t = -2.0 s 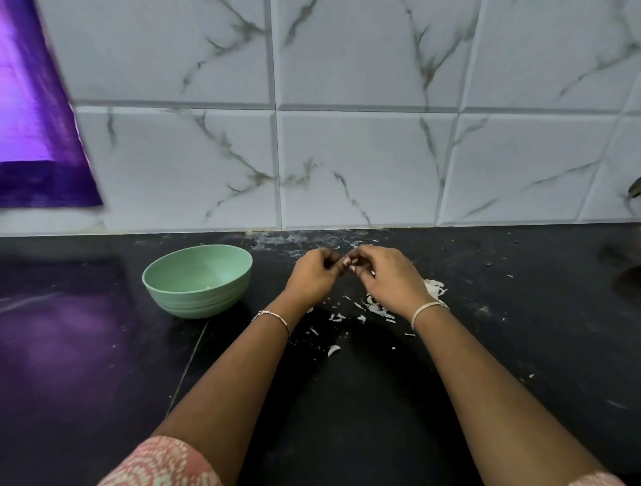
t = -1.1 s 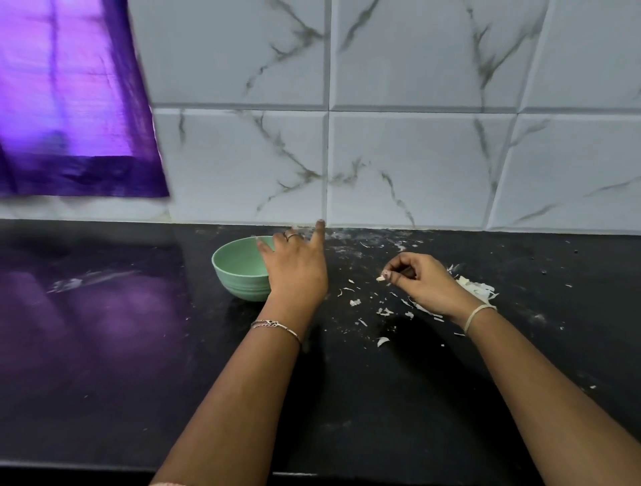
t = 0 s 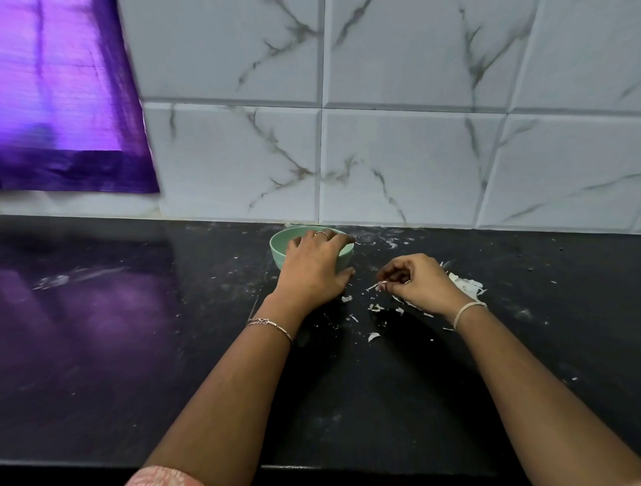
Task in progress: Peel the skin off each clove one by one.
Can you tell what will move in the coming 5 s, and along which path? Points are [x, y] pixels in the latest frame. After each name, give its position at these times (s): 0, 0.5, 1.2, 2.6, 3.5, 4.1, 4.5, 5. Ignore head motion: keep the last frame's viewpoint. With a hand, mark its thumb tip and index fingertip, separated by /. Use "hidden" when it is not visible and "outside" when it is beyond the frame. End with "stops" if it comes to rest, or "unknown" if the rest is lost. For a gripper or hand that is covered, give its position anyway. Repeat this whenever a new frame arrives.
garlic clove: [381, 285] [372, 284] [374, 284] [375, 268] [376, 263] [375, 265] [379, 264] [382, 271]
left hand: [352, 265]/[351, 236] [376, 288]/[363, 284] [374, 288]/[362, 288] [373, 267]/[372, 264] [367, 260]/[370, 264] [366, 262]/[369, 256] [382, 264]/[377, 265] [384, 281]/[385, 267]
right hand: [379, 289]/[377, 280] [375, 284]/[373, 277] [377, 279]/[380, 283] [375, 255]/[377, 272] [379, 261]/[375, 263] [381, 261]/[378, 267] [383, 263]/[381, 264] [405, 263]/[399, 258]

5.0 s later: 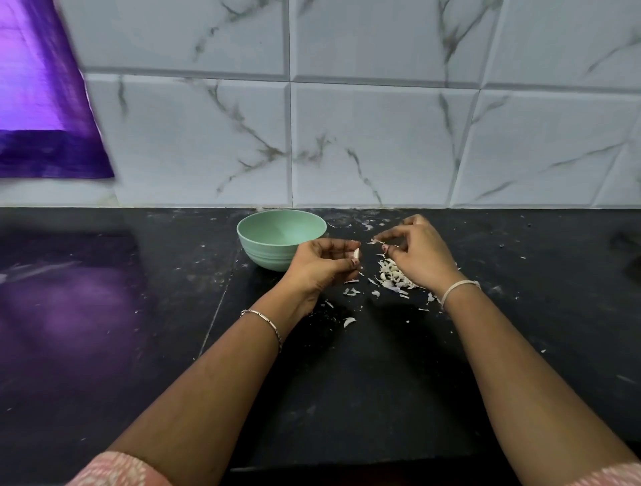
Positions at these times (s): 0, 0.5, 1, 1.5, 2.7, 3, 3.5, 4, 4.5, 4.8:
garlic clove: [357, 255] [357, 247] [354, 245] [353, 244] [352, 246] [356, 241] stops
left hand: [359, 264]/[360, 250] [360, 251]/[358, 247] [353, 247]/[349, 246] [348, 245]/[347, 245] [342, 235]/[341, 237] [349, 238]/[348, 237] [356, 240]/[354, 236] [355, 240]/[356, 227] [357, 243]/[360, 243] [360, 244]/[360, 240]
right hand: [381, 244]/[374, 240] [395, 238]/[382, 233] [352, 247]/[356, 249] [354, 247]/[352, 247] [357, 242]/[357, 240] [361, 237]/[360, 237] [358, 235]/[355, 238] [362, 230]/[361, 231] [354, 238]/[360, 235] [360, 232]/[369, 230]

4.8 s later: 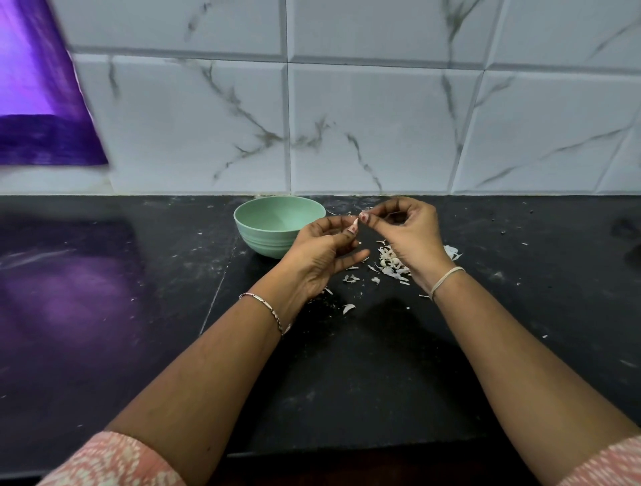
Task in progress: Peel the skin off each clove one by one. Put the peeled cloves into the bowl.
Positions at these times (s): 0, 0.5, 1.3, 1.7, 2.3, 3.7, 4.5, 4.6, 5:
green bowl: [279, 225] [279, 225] [279, 225] [269, 217] [252, 217] [250, 218] [253, 221] [256, 223] [264, 219]
garlic clove: [356, 222] [330, 188] hidden hidden hidden hidden hidden hidden hidden
pile of garlic skins: [397, 265] [397, 265] [397, 265] [397, 265] [397, 265] [414, 259] [423, 258] [428, 259] [420, 258]
left hand: [360, 229]/[360, 226] [329, 190]/[328, 181] [307, 201]/[295, 208] [304, 237]/[296, 226] [283, 236]/[281, 221] [304, 225]/[297, 225] [321, 221]/[313, 225] [322, 222]/[315, 226] [318, 211]/[311, 221]
right hand: [360, 217]/[369, 215] [385, 214]/[383, 203] [368, 228]/[381, 240] [366, 234]/[362, 231] [277, 320]/[274, 281] [337, 282]/[350, 255] [336, 248]/[368, 232] [342, 252]/[378, 237] [317, 258]/[321, 236]

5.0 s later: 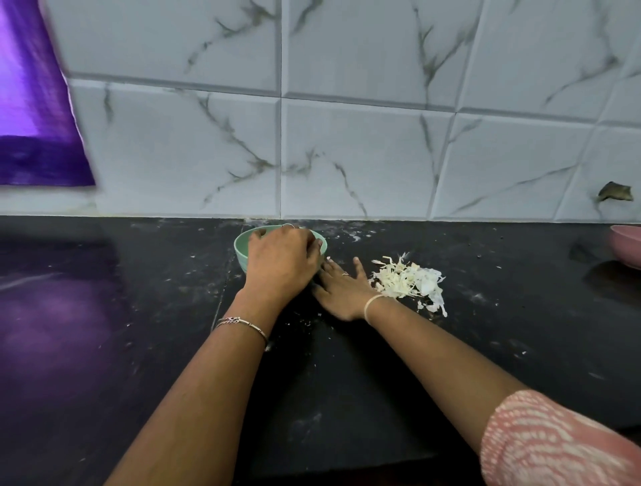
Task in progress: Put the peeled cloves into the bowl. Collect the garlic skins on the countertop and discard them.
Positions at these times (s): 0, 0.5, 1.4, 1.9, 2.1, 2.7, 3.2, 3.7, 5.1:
pile of garlic skins: [411, 281] [418, 278] [420, 278] [415, 285] [415, 285] [415, 285] [415, 285] [404, 276] [407, 262]
left hand: [316, 236]/[308, 245] [310, 237]/[304, 246] [346, 249]/[346, 246] [278, 194]/[292, 208] [259, 199]/[274, 213] [288, 207]/[299, 224] [310, 218]/[319, 234] [374, 291]/[358, 269] [362, 233]/[367, 241]
right hand: [312, 281]/[314, 259] [338, 269]/[365, 265] [364, 296]/[365, 273] [226, 378]/[216, 334] [266, 342]/[271, 301] [273, 371]/[266, 323] [314, 317]/[318, 286] [394, 287]/[395, 253] [393, 248]/[375, 251]

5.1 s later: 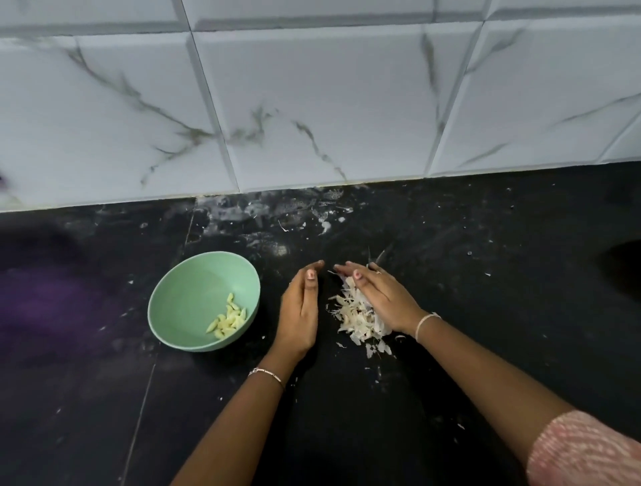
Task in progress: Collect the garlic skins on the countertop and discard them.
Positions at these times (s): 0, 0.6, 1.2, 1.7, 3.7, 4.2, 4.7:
pile of garlic skins: [361, 315] [353, 316] [334, 295] [333, 300] outside outside outside
left hand: [311, 271]/[324, 263] [308, 282]/[317, 272] [316, 281]/[314, 265] [306, 276]/[313, 264] outside outside outside
right hand: [354, 273]/[337, 267] [326, 352]/[351, 275] [329, 305]/[330, 303] [328, 285]/[333, 291] unknown

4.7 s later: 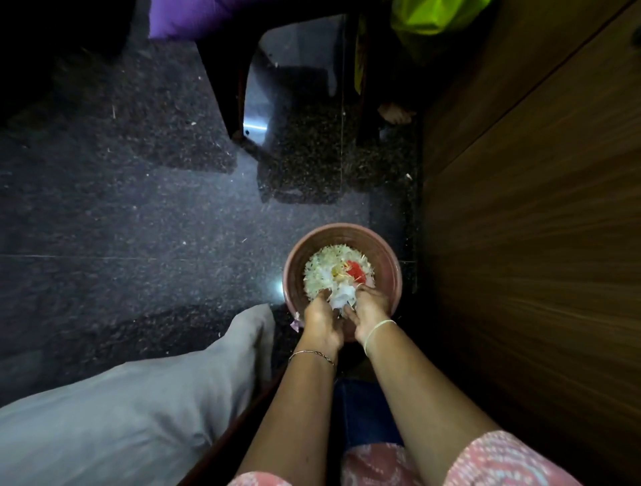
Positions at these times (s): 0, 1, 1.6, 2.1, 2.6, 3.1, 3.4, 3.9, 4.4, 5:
pile of garlic skins: [342, 291] [342, 269] stops
left hand: [329, 291]/[345, 290] [353, 285]/[364, 284] [339, 297]/[342, 287] [315, 294]/[341, 291] outside unknown
right hand: [354, 293]/[349, 284] [356, 279]/[345, 284] [367, 313]/[358, 299] [391, 298]/[367, 297] unknown

